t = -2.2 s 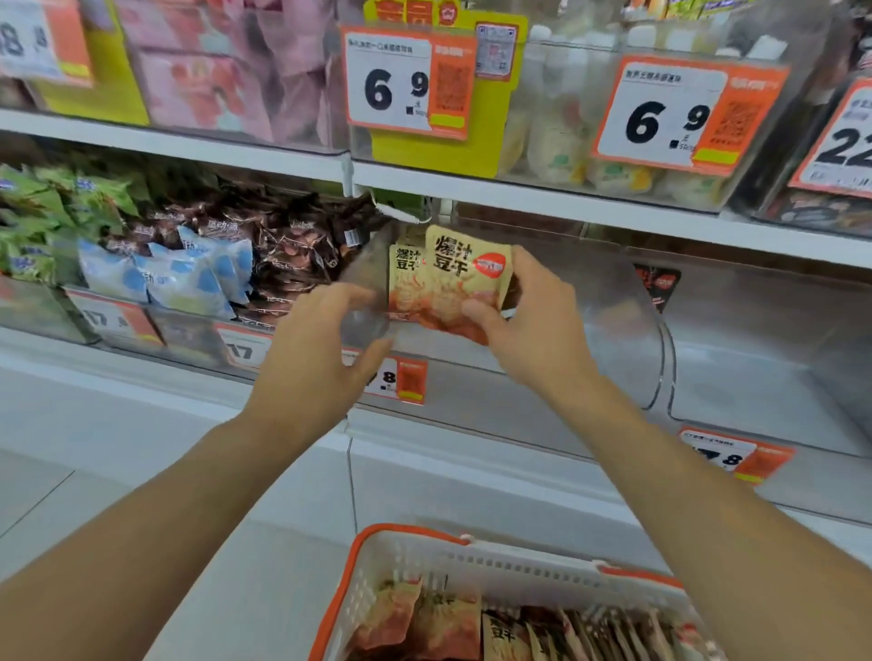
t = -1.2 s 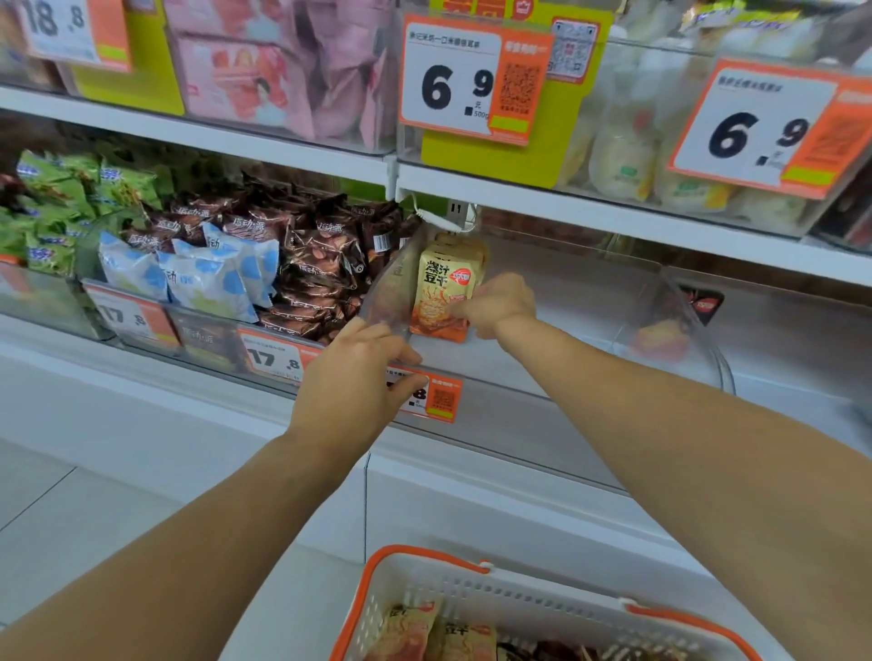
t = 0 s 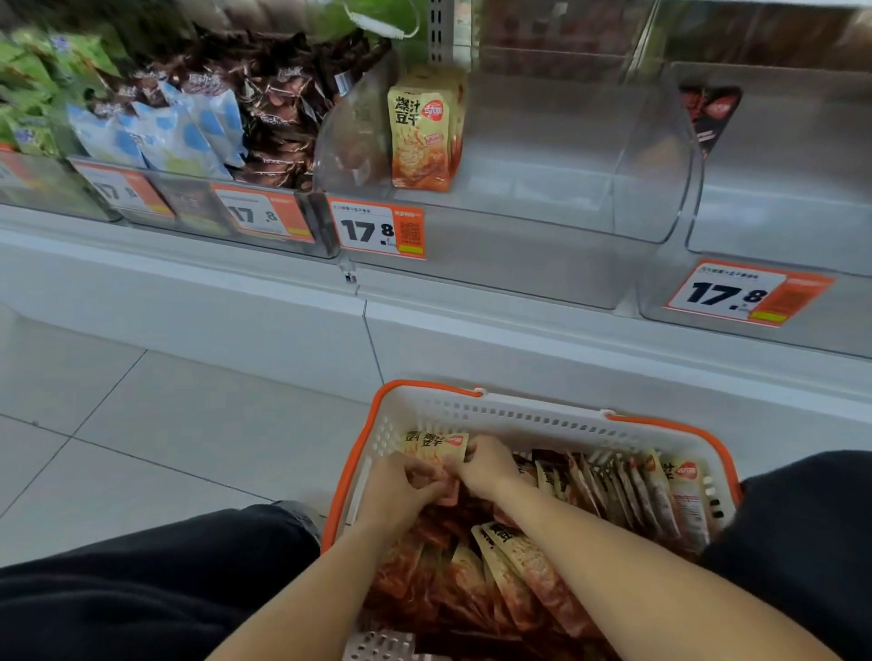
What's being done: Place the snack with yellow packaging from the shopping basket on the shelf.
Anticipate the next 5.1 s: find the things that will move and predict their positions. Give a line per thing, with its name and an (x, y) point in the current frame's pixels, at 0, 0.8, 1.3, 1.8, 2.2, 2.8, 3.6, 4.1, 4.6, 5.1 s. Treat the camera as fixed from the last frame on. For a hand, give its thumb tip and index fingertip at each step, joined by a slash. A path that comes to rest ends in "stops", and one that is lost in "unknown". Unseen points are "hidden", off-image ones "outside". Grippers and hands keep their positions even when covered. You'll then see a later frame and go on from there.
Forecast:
yellow dried tofu snack packet: (441, 463) (425, 320) (470, 114) (418, 142) (414, 136) stops
yellow dried tofu snack packet: hidden hidden hidden hidden hidden hidden (473, 479) (509, 428) (514, 218) (429, 146)
left hand: (449, 484)/(433, 476) (411, 310)/(397, 317) (368, 211)/(357, 176) (367, 210)/(363, 187) (370, 211)/(360, 189) (416, 455)/(422, 446) (451, 473)/(442, 457) (501, 398)/(490, 386) (504, 180)/(501, 156) (405, 200)/(392, 185)
right hand: (442, 459)/(451, 460) (445, 319)/(446, 304) (474, 118)/(492, 101) (419, 142)/(433, 136) (428, 132)/(453, 130) (502, 445)/(528, 460) (511, 533)/(489, 507) (531, 434)/(527, 421) (527, 225)/(543, 204) (441, 142)/(449, 116)

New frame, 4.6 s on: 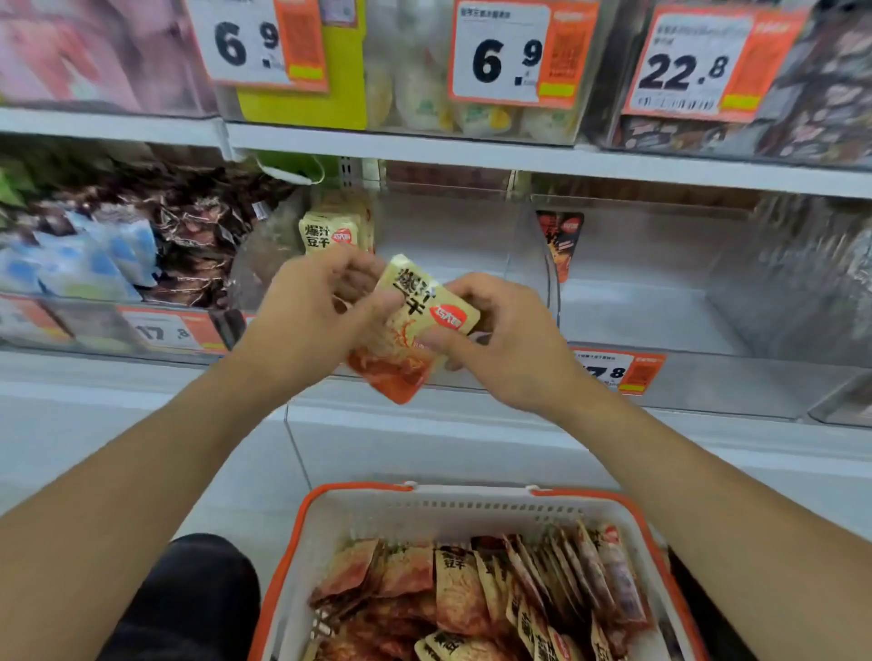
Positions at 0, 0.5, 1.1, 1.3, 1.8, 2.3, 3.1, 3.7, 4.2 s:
yellow dried tofu snack packet: (411, 328) (340, 262) (327, 255) stops
yellow dried tofu snack packet: (459, 589) (459, 589) (459, 589) (459, 589) (459, 589) (459, 589) (453, 612) (423, 497) (407, 282)
left hand: (399, 299)/(393, 281) (319, 311)/(307, 298) (324, 309)/(306, 298) (324, 308)/(306, 299) (347, 341)/(354, 334) (426, 552)/(429, 546) (423, 606)/(426, 599) (440, 483)/(432, 484) (366, 299)/(365, 291)
right hand: (423, 334)/(434, 316) (350, 259)/(355, 238) (337, 252)/(346, 220) (337, 257)/(350, 220) (420, 398)/(406, 389) (471, 569)/(466, 539) (465, 649)/(449, 558) (434, 534)/(449, 503) (417, 285)/(437, 274)

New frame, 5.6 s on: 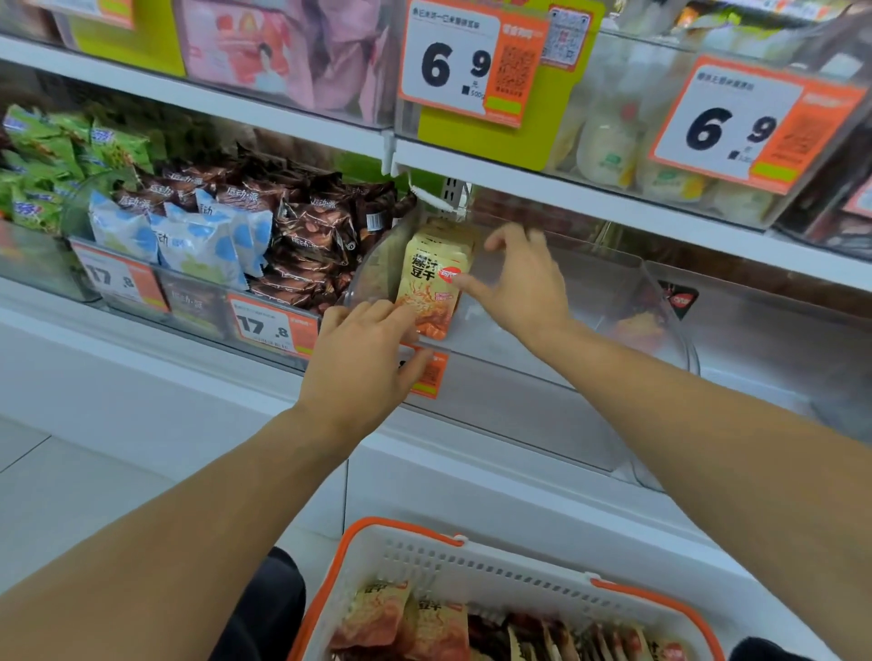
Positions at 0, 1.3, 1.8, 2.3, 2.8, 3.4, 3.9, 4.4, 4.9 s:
yellow dried tofu snack packet: hidden outside (545, 624) (525, 391) (436, 291) (422, 296) stops
left hand: (428, 352)/(411, 348) outside (555, 624)/(565, 620) (511, 387)/(498, 366) (411, 348)/(395, 317) (407, 341)/(395, 316) (424, 351)/(430, 327) (608, 583)/(617, 569) outside
right hand: (453, 279)/(487, 249) outside (592, 652)/(606, 564) (564, 401)/(579, 388) (451, 296)/(471, 269) (438, 290)/(456, 260) (529, 318)/(538, 295) (643, 638)/(645, 626) outside

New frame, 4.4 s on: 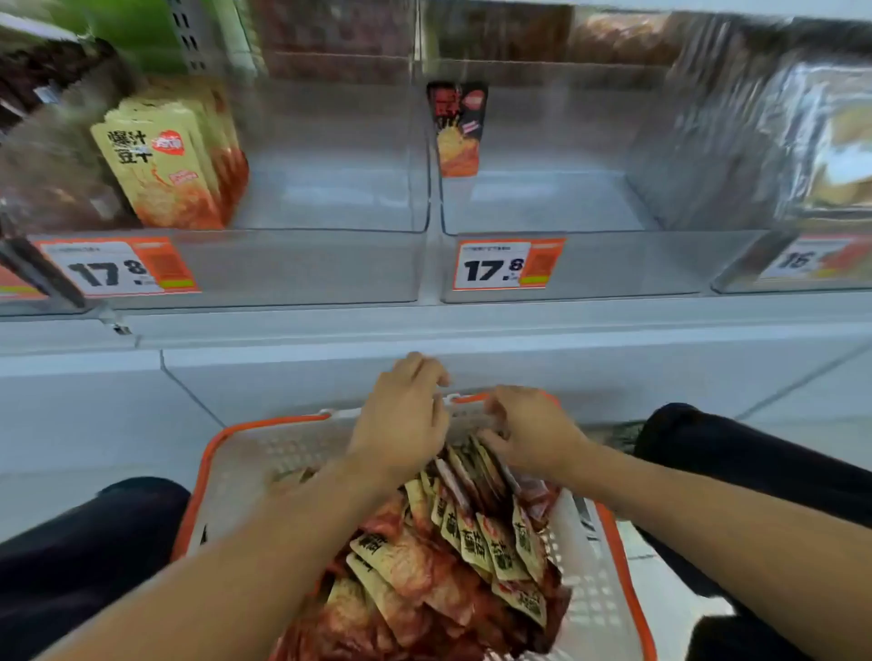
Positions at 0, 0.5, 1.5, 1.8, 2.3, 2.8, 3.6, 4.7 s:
yellow dried tofu snack packet: hidden hidden (314, 394) (257, 295) (201, 158) (195, 185) (167, 170) (167, 170)
left hand: (435, 397)/(444, 383) (470, 475)/(473, 476) (313, 361)/(307, 360) (219, 301)/(228, 269) (118, 244)/(99, 218) (121, 240)/(100, 221) (258, 373)/(260, 378) (330, 460)/(312, 465)
right hand: (483, 427)/(488, 417) (494, 492)/(497, 498) (334, 374)/(356, 379) (248, 294)/(270, 268) (167, 137)/(158, 67) (162, 172)/(167, 129) (330, 409)/(320, 403) (377, 493)/(357, 474)

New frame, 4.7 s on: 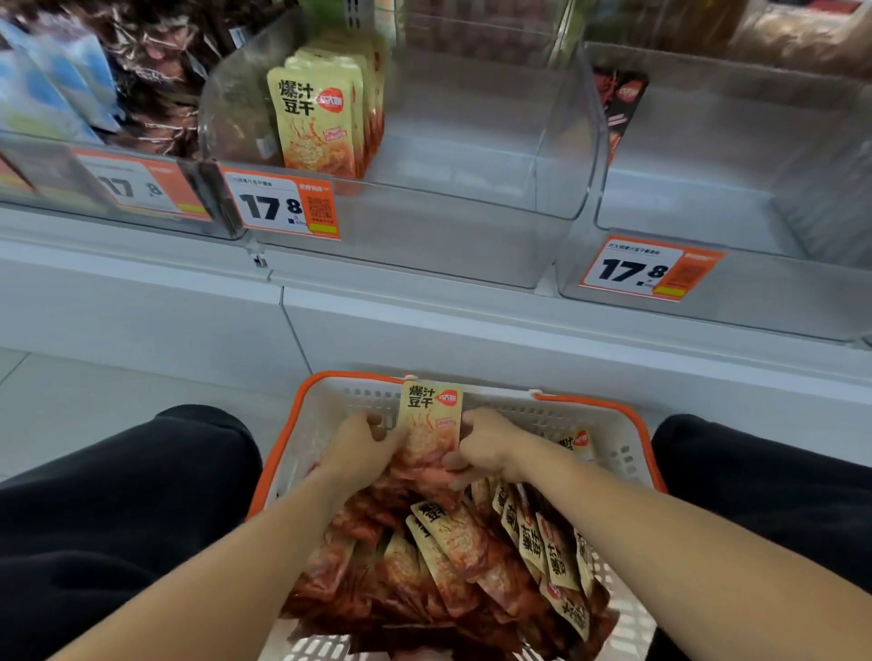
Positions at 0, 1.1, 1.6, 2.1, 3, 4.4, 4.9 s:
yellow dried tofu snack packet: (426, 433) (313, 108) (308, 128) (311, 117) (311, 117) (311, 117) hidden
yellow dried tofu snack packet: hidden (333, 445) (333, 445) (333, 445) (360, 468) (375, 129) (324, 136)
left hand: (408, 425)/(388, 425) (290, 185)/(265, 160) (291, 179)/(265, 160) (318, 225)/(312, 221) (366, 507)/(365, 463) (296, 138)/(293, 117) (267, 185)/(259, 160)
right hand: (447, 466)/(430, 444) (341, 128)/(357, 116) (318, 140)/(348, 141) (407, 173)/(410, 155) (378, 456)/(398, 461) (379, 106)/(395, 88) (332, 117)/(339, 93)

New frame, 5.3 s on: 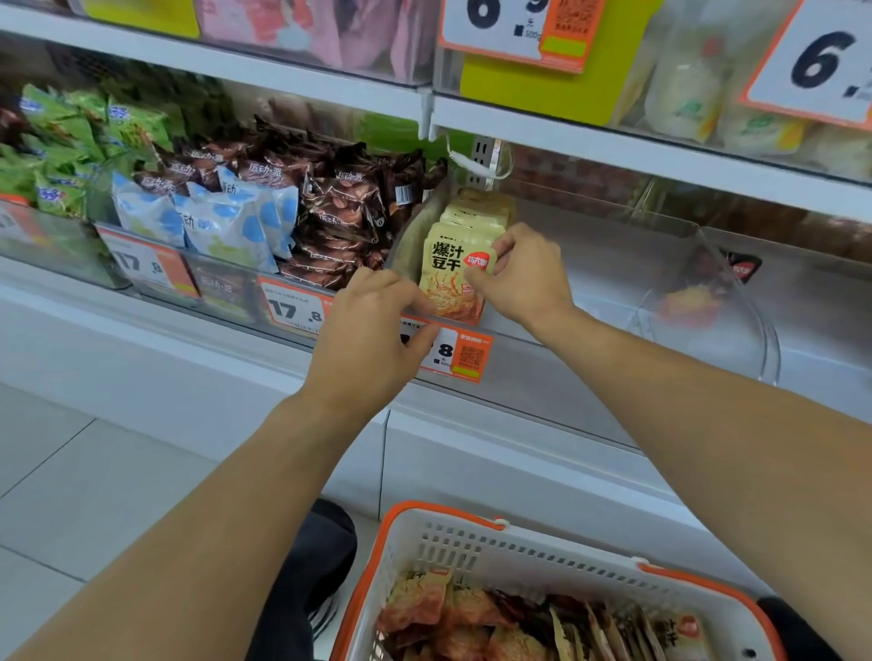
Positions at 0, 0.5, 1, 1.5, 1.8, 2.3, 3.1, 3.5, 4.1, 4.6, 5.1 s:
yellow dried tofu snack packet: hidden hidden hidden (443, 627) (453, 629) (471, 628) (475, 272) (448, 276) (454, 280) stops
left hand: (435, 323)/(428, 308) (462, 335)/(457, 323) (440, 621)/(442, 581) outside outside (470, 623)/(461, 624) (430, 308)/(427, 280) (436, 302)/(407, 243) (438, 313)/(433, 304) (442, 631)/(432, 582) outside/(477, 652)
right hand: (467, 268)/(492, 254) (550, 312)/(553, 299) (561, 646)/(571, 653) (474, 617)/(473, 602) (465, 633)/(477, 600) outside/(473, 610) (485, 280)/(515, 246) (452, 286)/(488, 238) (524, 294)/(547, 294) (478, 603)/(502, 598) (458, 638)/(477, 575)

